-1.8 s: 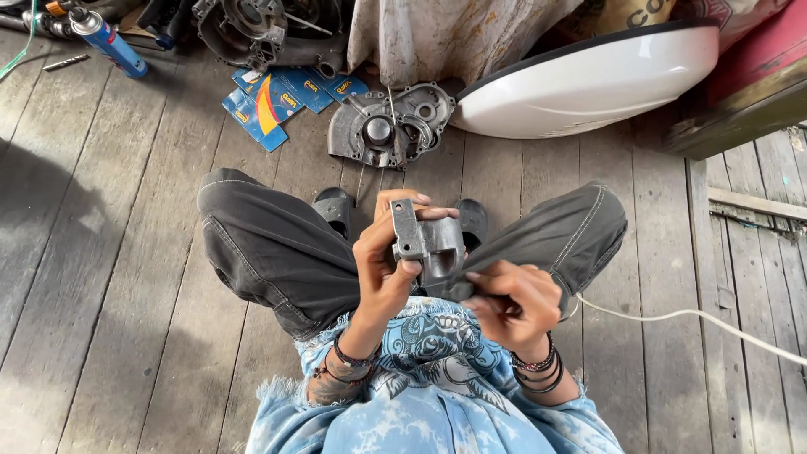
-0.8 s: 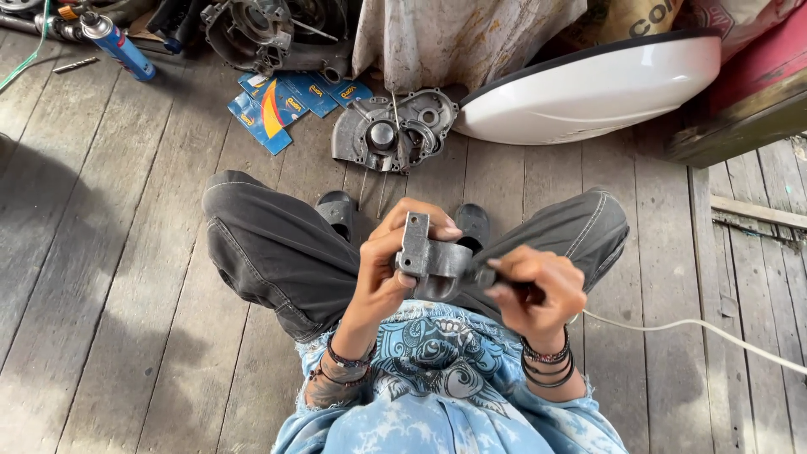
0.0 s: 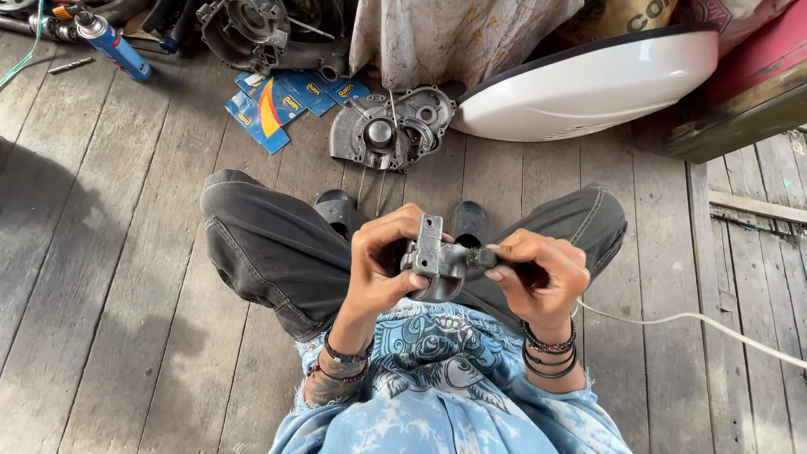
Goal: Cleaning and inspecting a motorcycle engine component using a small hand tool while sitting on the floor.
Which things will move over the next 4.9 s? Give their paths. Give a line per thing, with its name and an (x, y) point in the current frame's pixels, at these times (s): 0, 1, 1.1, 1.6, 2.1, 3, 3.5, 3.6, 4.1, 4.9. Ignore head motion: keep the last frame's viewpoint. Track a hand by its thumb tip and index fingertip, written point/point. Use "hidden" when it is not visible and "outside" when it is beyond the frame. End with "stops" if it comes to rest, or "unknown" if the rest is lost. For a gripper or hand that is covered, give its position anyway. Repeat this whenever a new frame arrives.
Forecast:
grey metal engine component: (436, 261) (437, 258) (454, 261) (455, 247) (432, 241) (431, 226) (430, 228) (430, 231) (435, 241) (433, 254)
small black hand brush: (499, 262) (506, 266) (506, 252) (512, 269) (501, 263) (518, 251) (507, 256) (509, 252) (515, 258) (519, 251)
left hand: (429, 288)/(436, 253) (459, 286)/(438, 249) (466, 288)/(456, 253) (470, 272)/(457, 239) (420, 267)/(431, 231) (395, 193)/(451, 185) (450, 248)/(454, 198) (455, 250)/(456, 200) (419, 228)/(459, 216) (442, 257)/(460, 226)
right hand: (487, 264)/(493, 259) (494, 265)/(499, 268) (506, 252)/(506, 259) (491, 261)/(500, 270) (485, 260)/(488, 268) (534, 268)/(513, 230) (460, 312)/(504, 239) (469, 288)/(501, 241) (449, 320)/(483, 269) (464, 299)/(500, 248)

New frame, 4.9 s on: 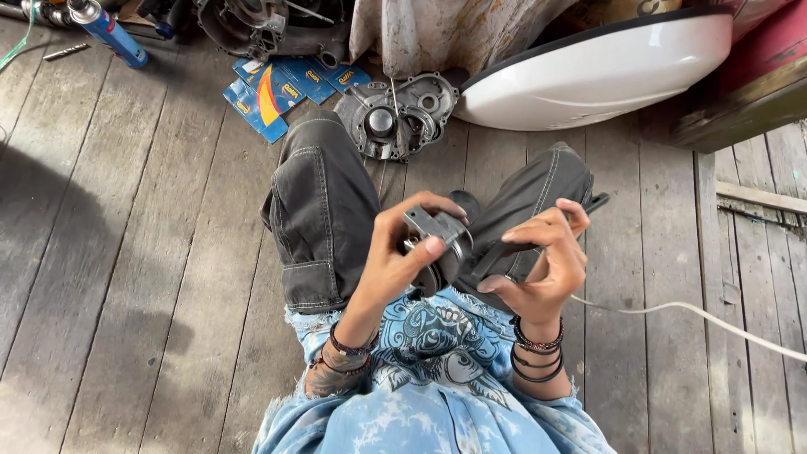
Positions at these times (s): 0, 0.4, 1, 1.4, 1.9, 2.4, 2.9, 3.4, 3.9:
grey metal engine component: (436, 245) (435, 244) (428, 239) (432, 238) (428, 235) (427, 235) (428, 235) (418, 228) (415, 231)
small black hand brush: (523, 242) (522, 249) (517, 246) (519, 245) (522, 244) (516, 249) (505, 255) (466, 255) (472, 255)
left hand: (445, 249)/(463, 217) (439, 244)/(456, 215) (429, 234)/(455, 209) (434, 234)/(461, 213) (424, 226)/(453, 206) (422, 223)/(451, 205) (413, 214)/(448, 198) (403, 206)/(436, 192) (404, 208)/(433, 190)
right hand: (467, 291)/(503, 239) (454, 303)/(489, 260) (452, 303)/(486, 262) (455, 301)/(492, 258) (451, 299)/(486, 255) (449, 299)/(482, 256) (442, 308)/(474, 263) (420, 313)/(454, 272) (429, 308)/(463, 266)

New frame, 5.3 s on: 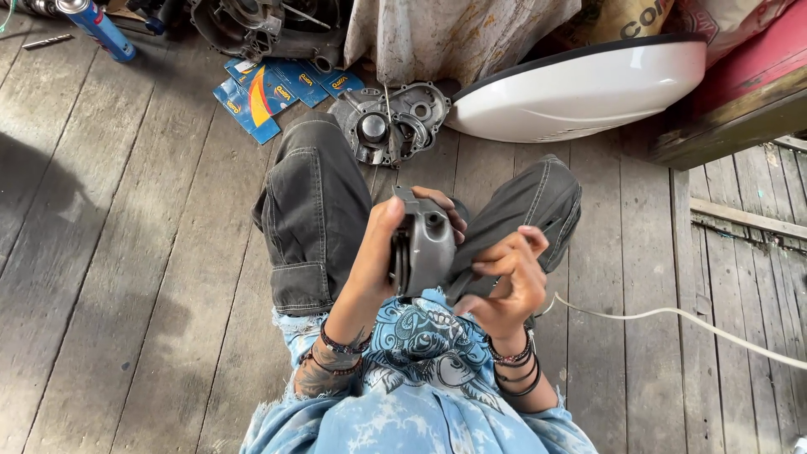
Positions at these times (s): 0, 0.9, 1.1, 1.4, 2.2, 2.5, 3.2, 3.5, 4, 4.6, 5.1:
grey metal engine component: (422, 245) (422, 248) (412, 243) (425, 252) (406, 233) (406, 239) (415, 234) (416, 230) (409, 232) (420, 236) (419, 236)
small black hand brush: (482, 265) (485, 254) (469, 264) (487, 247) (451, 252) (451, 262) (468, 260) (473, 259) (476, 273) (472, 291) (491, 268)
left hand: (397, 203)/(451, 215) (388, 190)/(447, 209) (375, 185)/(440, 205) (402, 195)/(476, 219) (354, 174)/(424, 191) (354, 184)/(427, 193) (361, 207)/(419, 190) (363, 195)/(416, 184) (358, 213)/(406, 188) (374, 205)/(421, 190) (372, 207)/(425, 193)
right hand: (443, 317)/(473, 272) (461, 298)/(480, 253) (435, 320)/(457, 276) (469, 290)/(486, 242) (422, 313)/(442, 269) (432, 316)/(447, 272) (453, 294)/(472, 258) (465, 284)/(476, 250) (465, 276)/(463, 267) (430, 304)/(456, 280) (440, 298)/(465, 275)

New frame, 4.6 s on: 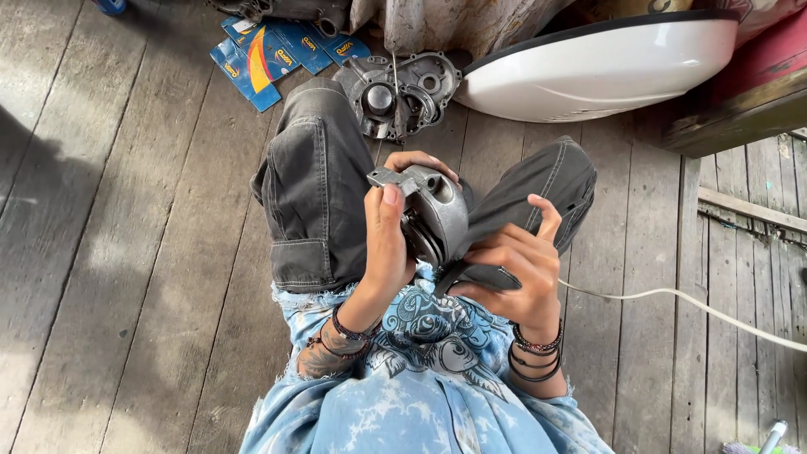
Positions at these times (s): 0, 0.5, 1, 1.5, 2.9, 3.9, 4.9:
small black hand brush: (482, 276) (503, 253) (519, 249) (505, 250) (489, 250) (476, 246) (480, 259)
left hand: (384, 182)/(433, 167) (382, 184)/(438, 170) (378, 181)/(438, 173) (408, 201)/(447, 176) (444, 210)/(446, 159) (349, 159)/(428, 150) (444, 243)/(445, 178)
right hand: (437, 289)/(465, 264) (448, 282)/(475, 260) (505, 263)/(511, 234) (483, 247)/(493, 245) (466, 238)/(475, 241) (464, 240)/(468, 237) (470, 234)/(462, 248)

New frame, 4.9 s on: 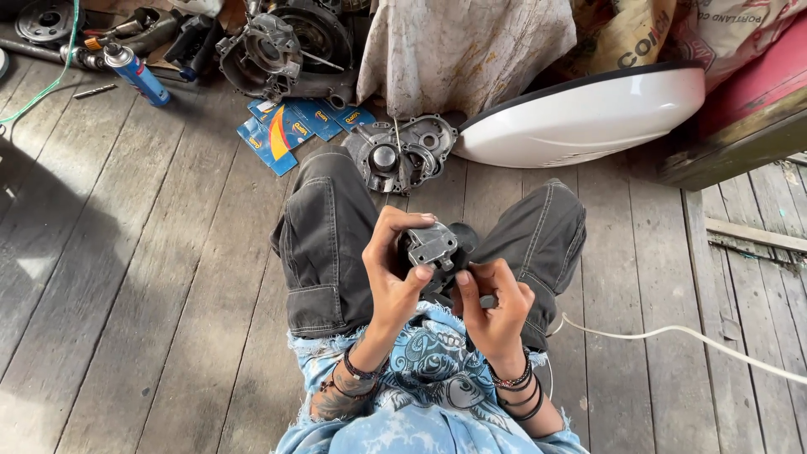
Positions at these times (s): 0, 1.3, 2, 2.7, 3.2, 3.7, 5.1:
grey metal engine component: (431, 252) (426, 259) (401, 249) (394, 247) (393, 247) (398, 254) (421, 270)
small black hand brush: (477, 293) (478, 265) (453, 292) (445, 312) (441, 314) (449, 309) (482, 295)
left hand: (435, 275)/(436, 223) (413, 271)/(429, 233) (335, 220)/(389, 204) (345, 221)/(367, 202) (338, 230)/(361, 213) (337, 239)/(363, 220) (405, 255)/(423, 233)
right hand: (465, 270)/(459, 284) (477, 261)/(475, 275) (446, 291)/(446, 308) (443, 288)/(439, 304) (449, 286)/(445, 301) (457, 280)/(453, 301) (476, 280)/(478, 295)

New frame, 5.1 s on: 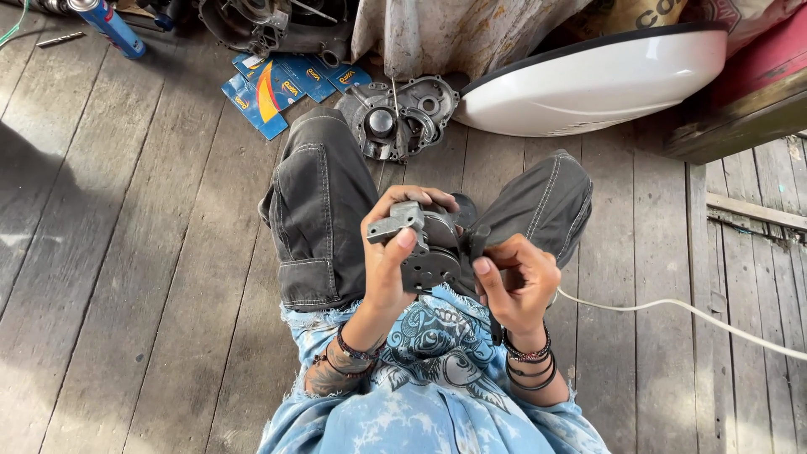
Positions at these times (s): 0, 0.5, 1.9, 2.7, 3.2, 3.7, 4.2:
grey metal engine component: (422, 246) (426, 246) (430, 236) (432, 237) (436, 236) (430, 238) (432, 245)
left hand: (405, 230)/(424, 205) (434, 238)/(447, 210) (426, 256)/(445, 194) (428, 260)/(445, 204) (441, 262)/(446, 203) (428, 265)/(438, 202) (426, 276)/(441, 209)
right hand: (480, 256)/(480, 271) (484, 256)/(491, 262) (466, 249)/(469, 251) (471, 247)/(472, 256) (469, 247)/(469, 262) (473, 240)/(472, 255) (488, 240)/(485, 257)

